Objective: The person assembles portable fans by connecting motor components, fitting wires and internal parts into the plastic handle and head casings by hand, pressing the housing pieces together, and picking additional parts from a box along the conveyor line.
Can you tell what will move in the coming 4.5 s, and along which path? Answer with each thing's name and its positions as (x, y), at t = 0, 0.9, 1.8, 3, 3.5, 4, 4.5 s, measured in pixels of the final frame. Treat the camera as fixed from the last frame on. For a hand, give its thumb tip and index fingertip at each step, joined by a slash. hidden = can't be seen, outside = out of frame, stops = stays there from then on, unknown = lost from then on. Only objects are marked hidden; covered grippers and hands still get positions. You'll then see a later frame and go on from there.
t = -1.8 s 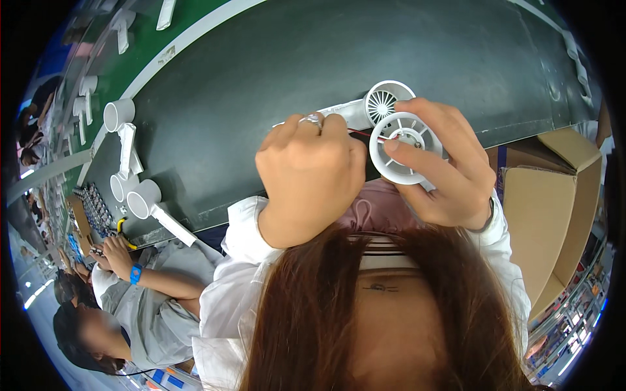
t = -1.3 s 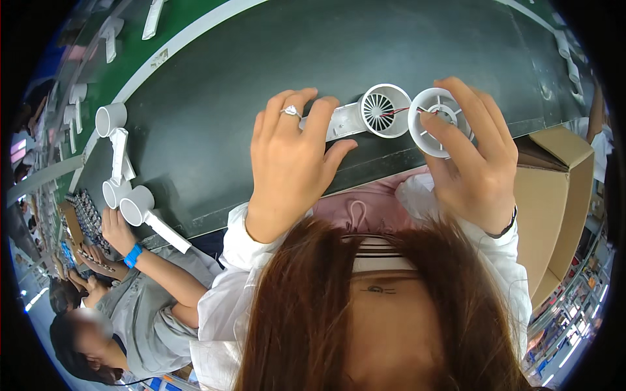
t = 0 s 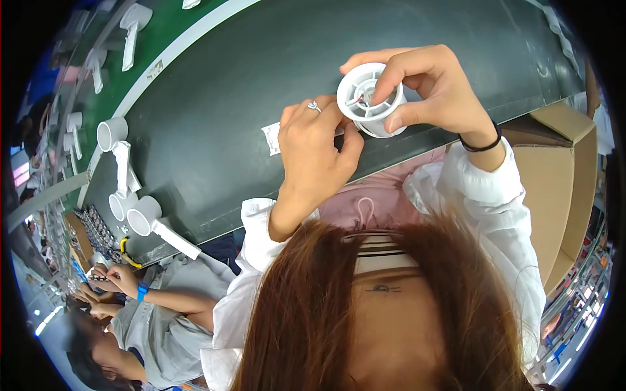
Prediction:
white fan casing with handle: (340, 121) (358, 107) (368, 92) (360, 130) outside outside outside
round white fan motor with red wire: (371, 95) (398, 92) (401, 87) (378, 124) outside outside outside
left hand: (348, 125)/(347, 120) (355, 114)/(355, 111) (357, 105)/(357, 102) (321, 139)/(318, 137) (228, 16)/(224, 20) (205, 42)/(165, 26) (135, 158)/(121, 139)
right hand: (388, 131)/(382, 101) (404, 135)/(421, 110) (418, 133)/(421, 103) (346, 132)/(351, 100) (358, 74)/(365, 29) (364, 85)/(365, 49) outside

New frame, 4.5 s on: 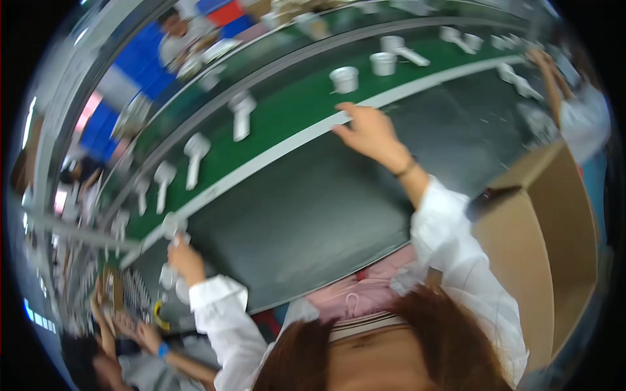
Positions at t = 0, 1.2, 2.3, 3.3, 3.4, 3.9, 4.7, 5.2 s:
white fan casing with handle: (176, 266) (288, 232) (323, 218) (337, 228) (342, 223) (345, 214) stops
round white fan motor with red wire: (344, 80) (339, 95) (376, 183) (385, 186) (384, 191) (372, 207) (377, 202) (381, 200)
left hand: (186, 250)/(178, 233) (277, 251)/(269, 242) (302, 243)/(303, 242) (323, 252)/(324, 249) (333, 251)/(328, 244) (350, 237)/(353, 242) (349, 234)/(354, 249) (358, 230)/(354, 245)
right hand: (338, 128)/(343, 108) (355, 95)/(338, 75) (395, 189)/(386, 156) (400, 204)/(394, 170) (397, 212)/(390, 180) (381, 232)/(373, 199) (380, 235)/(379, 214) (383, 231)/(382, 210)

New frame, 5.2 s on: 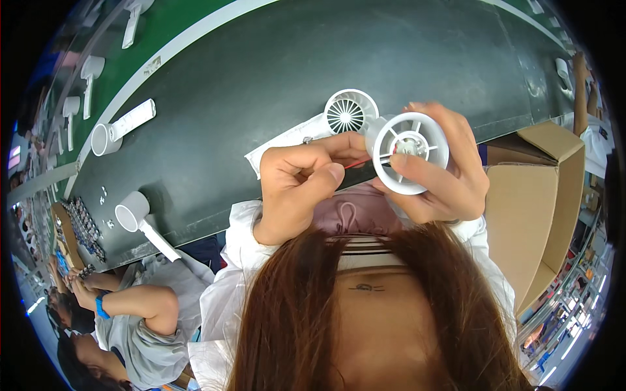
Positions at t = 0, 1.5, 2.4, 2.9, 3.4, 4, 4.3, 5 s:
white fan casing with handle: (322, 126) (311, 147) (326, 127) (322, 132) outside outside stops
round white fan motor with red wire: (409, 152) (345, 120) (359, 108) (355, 113) outside outside stops
white fan casing with handle: (119, 130) (119, 130) (119, 130) (119, 130) (119, 130) (121, 123) (125, 114) (159, 142)
left hand: (340, 168)/(331, 191) (322, 147)/(321, 132) (322, 129)/(316, 132) (298, 142)/(295, 144) (190, 8)/(183, 12) (155, 84)/(130, 99) (151, 107)/(138, 117) (204, 150)/(165, 148)
right hand: (378, 174)/(393, 154) (350, 153)/(347, 127) (382, 138)/(371, 115) (378, 131)/(365, 119) (377, 117)/(368, 86) outside outside outside

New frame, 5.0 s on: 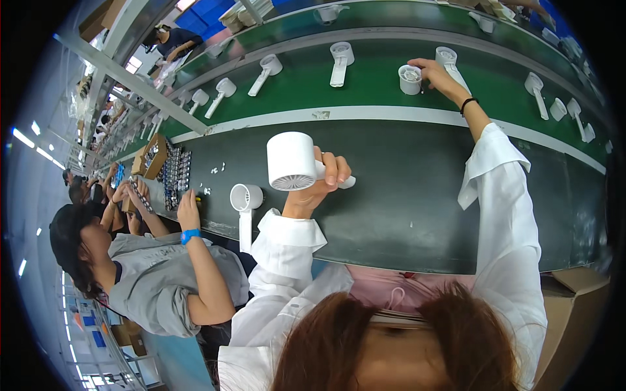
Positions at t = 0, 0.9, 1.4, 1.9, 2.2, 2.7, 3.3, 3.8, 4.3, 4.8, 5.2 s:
white fan casing with handle: (310, 167) (413, 197) (445, 199) (454, 196) stops
round white fan motor with red wire: (410, 79) (517, 147) (543, 222) (537, 245) (526, 239) (507, 236) (507, 243) (505, 241) (511, 225) (497, 183) (478, 182)
left hand: (330, 189)/(312, 172) (402, 206)/(405, 194) (442, 226)/(444, 207) (480, 245)/(478, 243) (479, 245)/(475, 250) (476, 233)/(471, 242) (479, 236)/(476, 244) (479, 244)/(476, 249) (468, 230)/(460, 226) (433, 211)/(442, 192) (445, 213)/(449, 195)
right hand: (415, 75)/(401, 63) (464, 153)/(476, 129) (487, 217)/(502, 183) (498, 247)/(522, 214) (494, 250)/(523, 218) (487, 253)/(510, 234) (488, 259)/(510, 245) (490, 254)/(506, 236) (492, 237)/(504, 222) (487, 202)/(491, 189) (470, 203)/(472, 190)

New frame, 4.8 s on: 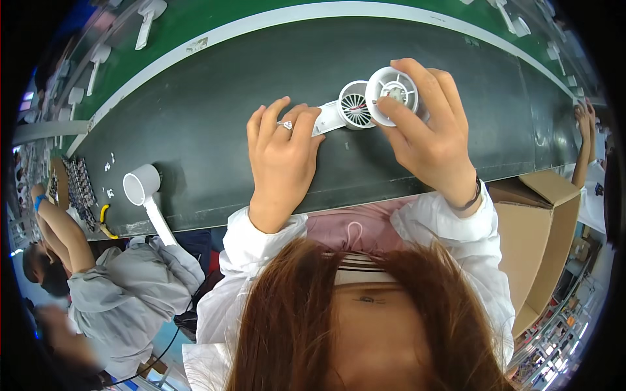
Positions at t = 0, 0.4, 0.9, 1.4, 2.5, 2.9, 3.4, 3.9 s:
white fan casing with handle: (333, 114) (329, 117) (333, 122) (333, 124) (329, 125) (337, 119) (330, 124) (318, 138)
round white fan motor with red wire: (391, 97) (364, 98) (365, 98) (357, 90) (357, 106) (362, 107) (355, 115) (326, 127)
left hand: (315, 136)/(317, 112) (331, 135)/(329, 114) (337, 126)/(335, 123) (336, 122)/(334, 119) (335, 121)/(330, 119) (332, 119)/(330, 119) (309, 131)/(306, 128) (291, 130)/(289, 131)
right hand: (388, 116)/(389, 102) (361, 121)/(355, 106) (370, 126)/(362, 105) (364, 126)/(365, 98) (380, 145)/(361, 82) (369, 144)/(357, 85) (368, 144)/(361, 92) (363, 160)/(352, 103)

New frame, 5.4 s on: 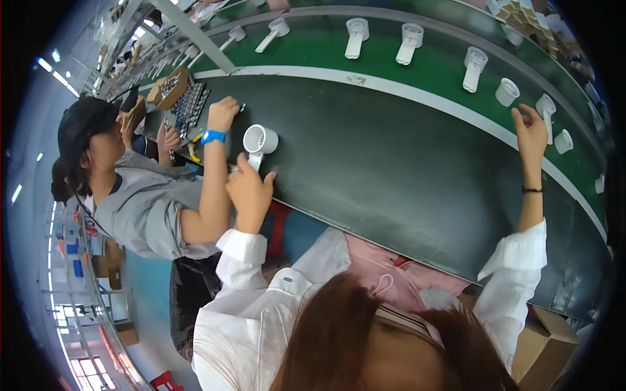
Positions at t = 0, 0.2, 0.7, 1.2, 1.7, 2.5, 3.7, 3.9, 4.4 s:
white fan casing with handle: (256, 153) (273, 143) (327, 131) (391, 149) (416, 170) (423, 171) stops
round white fan motor with red wire: (507, 92) (507, 92) (494, 83) (493, 136) (499, 184) (489, 245) (479, 247) stops
left hand: (267, 172)/(242, 153) (276, 163)/(264, 147) (354, 141)/(342, 121) (392, 157)/(396, 136) (413, 185)/(424, 155) (457, 234)/(461, 229) (454, 231)/(455, 234) (453, 232)/(455, 235) (452, 230)/(456, 227)
right hand: (512, 110)/(518, 105) (500, 109)/(512, 105) (480, 84)/(497, 74) (487, 149)/(490, 126) (476, 191)/(501, 167) (476, 257)/(491, 225) (464, 254)/(478, 244) stops

